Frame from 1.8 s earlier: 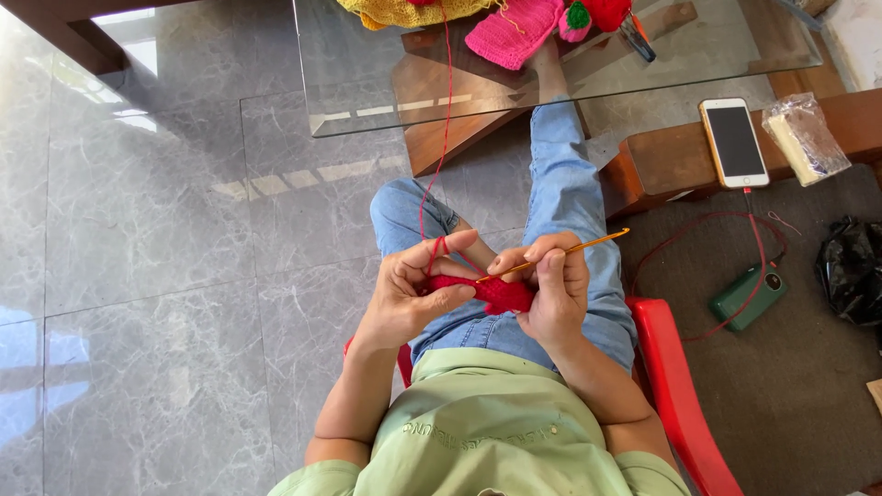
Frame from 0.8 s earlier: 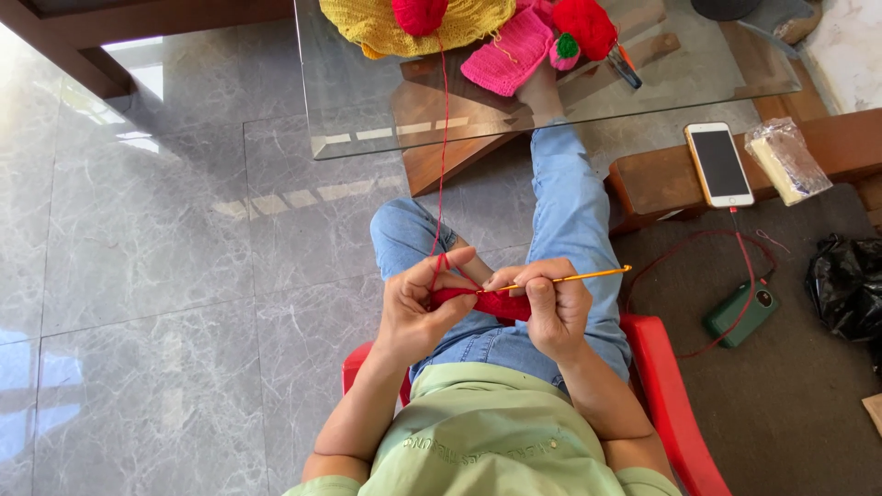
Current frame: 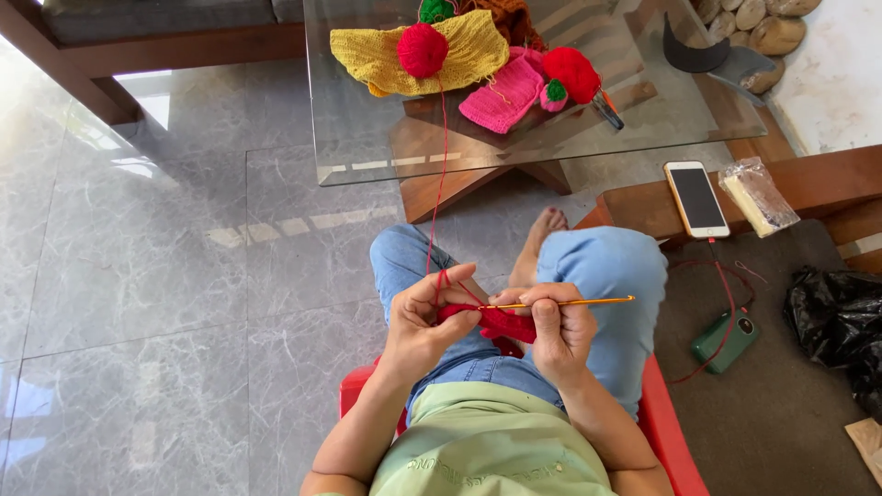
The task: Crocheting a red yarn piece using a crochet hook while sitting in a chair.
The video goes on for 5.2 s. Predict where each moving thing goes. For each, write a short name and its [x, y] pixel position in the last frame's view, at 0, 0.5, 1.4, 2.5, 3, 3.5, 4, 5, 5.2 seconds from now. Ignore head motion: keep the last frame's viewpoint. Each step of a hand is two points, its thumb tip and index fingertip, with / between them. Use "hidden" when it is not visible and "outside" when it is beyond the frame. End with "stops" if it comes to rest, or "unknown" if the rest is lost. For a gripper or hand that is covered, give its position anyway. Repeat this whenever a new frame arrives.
orange crochet hook: [558, 303] [563, 289] [538, 284] [554, 309] [527, 361] [549, 342] [528, 327] [584, 330] [545, 331]
red crocheted piece: [493, 321] [500, 327] [491, 325] [492, 327] [481, 302] [484, 327] [479, 327] [529, 353] [498, 349]
left hand: [481, 316]/[474, 266] [487, 327]/[478, 268] [478, 328]/[469, 270] [476, 323]/[476, 279] [467, 310]/[455, 268] [473, 329]/[463, 269] [483, 322]/[477, 278] [430, 333]/[411, 349] [413, 379]/[428, 235]
right hand: [543, 300]/[524, 302] [564, 285]/[549, 290] [544, 280]/[527, 283] [531, 306]/[516, 307] [494, 341]/[491, 330] [533, 343]/[511, 324] [518, 322]/[504, 319] [589, 330]/[565, 330] [537, 333]/[519, 331]

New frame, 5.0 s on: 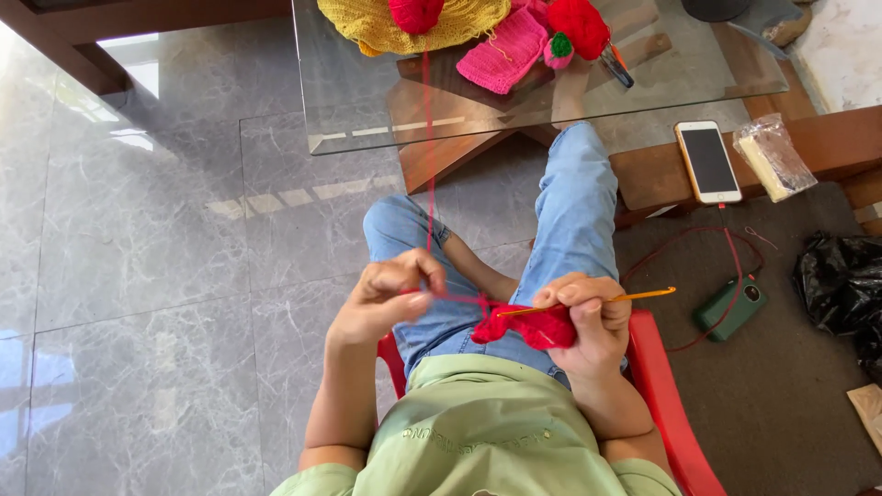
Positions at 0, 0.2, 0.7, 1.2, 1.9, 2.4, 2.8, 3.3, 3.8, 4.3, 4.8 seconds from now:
orange crochet hook: [587, 302] [546, 304] [502, 304] [556, 306] [512, 300] [523, 301] [550, 316] [524, 295] [528, 280] [541, 298] [546, 271]
red crocheted piece: [529, 325] [497, 322] [458, 290] [462, 302] [469, 300] [474, 300] [462, 316] [474, 295] [485, 302] stops
left hand: [427, 306]/[408, 323] [408, 355]/[423, 204] [479, 302]/[406, 203] [468, 300]/[411, 199] [481, 301]/[449, 215] [477, 302]/[441, 211] [456, 309]/[461, 229] [494, 304]/[461, 222] [490, 306]/[462, 220] [489, 311]/[480, 240] [473, 304]/[473, 253]
right hand: [592, 302]/[567, 301] [537, 305]/[519, 303] [481, 298]/[480, 289] [547, 308]/[526, 293] [499, 301]/[484, 290] [510, 311]/[494, 293] [543, 321]/[515, 305] [511, 292]/[498, 280] [528, 276]/[507, 272] [533, 295]/[519, 279] [561, 268]/[538, 273]

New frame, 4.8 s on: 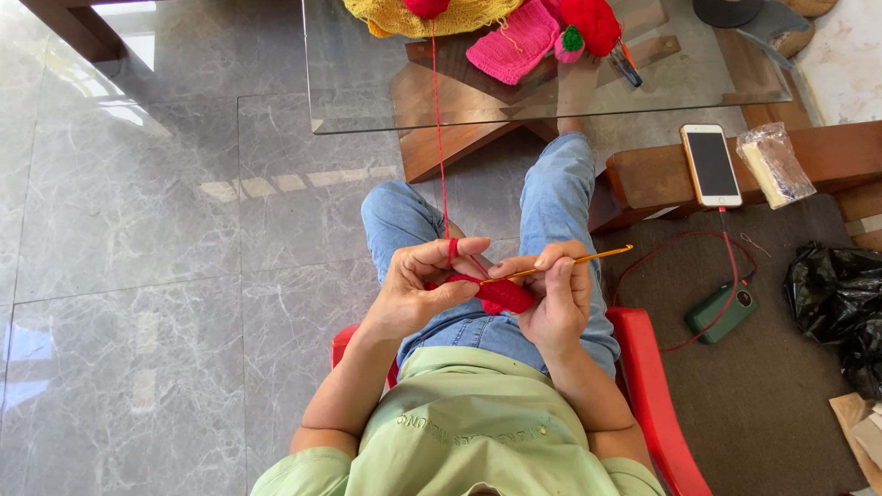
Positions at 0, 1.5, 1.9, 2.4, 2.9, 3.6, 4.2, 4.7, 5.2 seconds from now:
orange crochet hook: [557, 265] [544, 310] [574, 308] [570, 291] [506, 291] [573, 287] [538, 280] [513, 296] [568, 291]
red crocheted piece: [499, 293] [494, 286] [499, 292] [498, 291] [482, 268] [499, 295] [487, 280] [471, 279] [485, 285]
left hand: [482, 293]/[485, 243] [478, 281]/[472, 239] [476, 281]/[469, 248] [480, 281]/[474, 243] [483, 274]/[470, 231] [479, 276]/[468, 252] [499, 293]/[447, 197] [491, 283]/[460, 202] [490, 282]/[455, 199]
right hand: [572, 262]/[548, 266] [531, 320]/[520, 294] [572, 310]/[553, 299] [568, 292]/[548, 284] [488, 284]/[490, 277] [579, 290]/[555, 291] [532, 279]/[514, 272] [501, 301]/[495, 287] [577, 297]/[554, 290]

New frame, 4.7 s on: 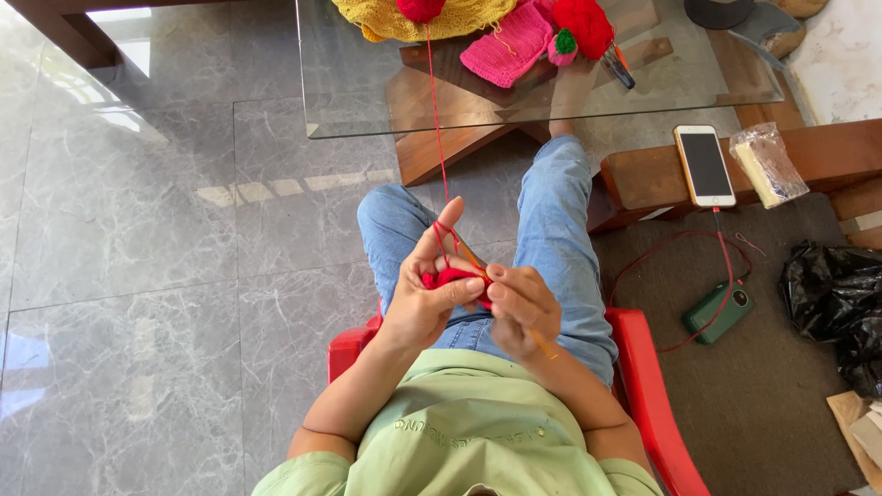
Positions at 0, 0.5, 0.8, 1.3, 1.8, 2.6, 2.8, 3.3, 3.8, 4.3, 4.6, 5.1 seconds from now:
orange crochet hook: [507, 299] [562, 293] [563, 289] [524, 286] [520, 299] [558, 295] [549, 288] [547, 289] [554, 289] [536, 273] [542, 269] [561, 273]
red crocheted piece: [464, 282] [478, 288] [472, 292] [472, 286] [467, 292] [455, 297] [465, 298] [494, 298] [500, 299] [491, 292] stops
left hand: [485, 286]/[453, 205] [483, 285]/[448, 202] [479, 284]/[461, 214] [489, 283]/[461, 207] [491, 295]/[466, 213] [458, 295]/[475, 236] [481, 295]/[476, 230] [490, 293]/[485, 244] [495, 300]/[488, 233] [491, 298]/[481, 229] [483, 294]/[480, 240] [478, 290]/[478, 244]
right hand: [495, 304]/[489, 290] [571, 299]/[548, 292] [565, 291]/[544, 287] [520, 285]/[505, 276] [511, 301]/[500, 287] [567, 296]/[537, 292] [559, 288]/[530, 287] [545, 286]/[522, 280] [546, 284]/[523, 278] [540, 274]/[517, 265] [557, 266]/[533, 269] [570, 270]/[548, 272]

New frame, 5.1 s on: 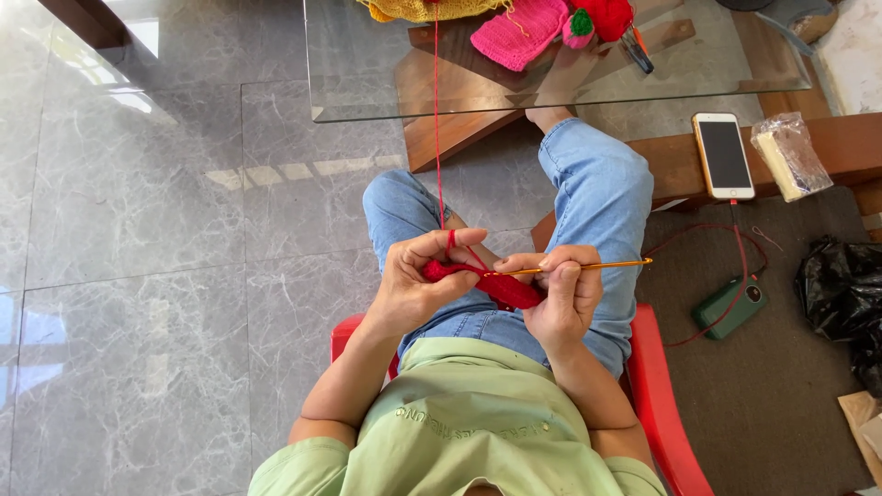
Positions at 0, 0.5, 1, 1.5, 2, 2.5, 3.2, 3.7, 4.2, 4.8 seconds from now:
orange crochet hook: [568, 267] [569, 268] [566, 277] [506, 286] [533, 283] [566, 280] [542, 263] [564, 266] [540, 282] [534, 270]
red crocheted piece: [499, 287] [499, 286] [495, 281] [465, 261] [484, 276] [497, 283] [499, 281] [512, 299] [504, 309] [484, 276]
left hand: [482, 283]/[483, 235] [481, 279]/[485, 238] [483, 269]/[485, 235] [484, 261]/[476, 221] [483, 272]/[471, 218] [475, 266]/[466, 238] [493, 277]/[483, 232] [482, 299]/[479, 285] [429, 320]/[435, 296] [494, 272]/[471, 207]
right hand: [578, 264]/[555, 266] [576, 263]/[555, 264] [549, 267]/[531, 267] [487, 276]/[487, 262] [531, 288]/[514, 268] [571, 279]/[548, 280] [554, 260]/[531, 263] [578, 260]/[549, 265] [551, 271]/[524, 281] [523, 268]/[508, 258]

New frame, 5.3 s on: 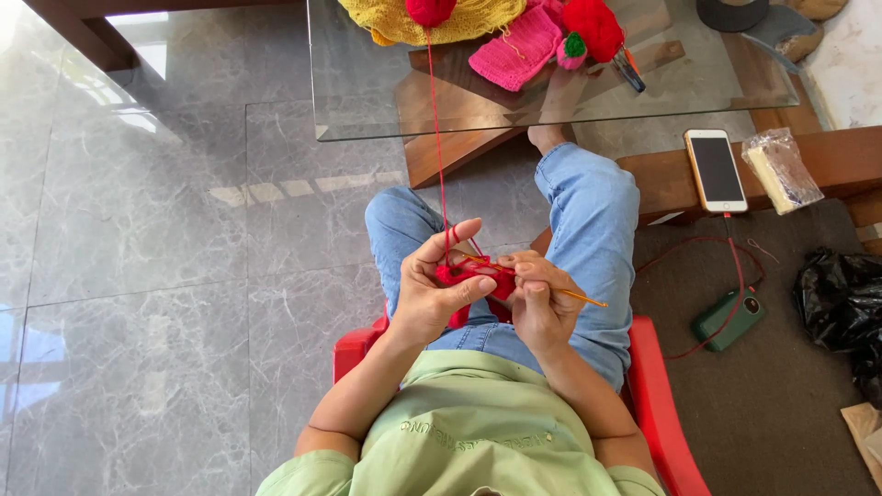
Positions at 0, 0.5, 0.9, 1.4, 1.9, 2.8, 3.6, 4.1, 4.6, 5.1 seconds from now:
orange crochet hook: [535, 280] [579, 293] [596, 273] [589, 233] [621, 156] [570, 190] [649, 114] [626, 90] [665, 85] [648, 87]
red crocheted piece: [485, 280] [536, 272] [547, 282] [552, 258] [585, 180] [548, 208] [614, 134] [598, 119] [633, 113] [621, 111]
left hand: [495, 287]/[473, 221] [452, 244]/[443, 232] [405, 225]/[395, 217] [515, 251]/[514, 239] [458, 268]/[454, 253] [365, 323]/[358, 333] [366, 245]/[358, 248] [642, 194]/[765, 105] [696, 223]/[760, 136] [682, 157]/[700, 48]
right hand: [535, 282]/[515, 270] [573, 288]/[566, 270] [594, 269]/[575, 258] [583, 229]/[563, 227] [619, 148]/[602, 145] [570, 186]/[557, 184] [663, 106]/[640, 103] [626, 83]/[608, 90] [673, 76]/[652, 78] [650, 77]/[631, 92]

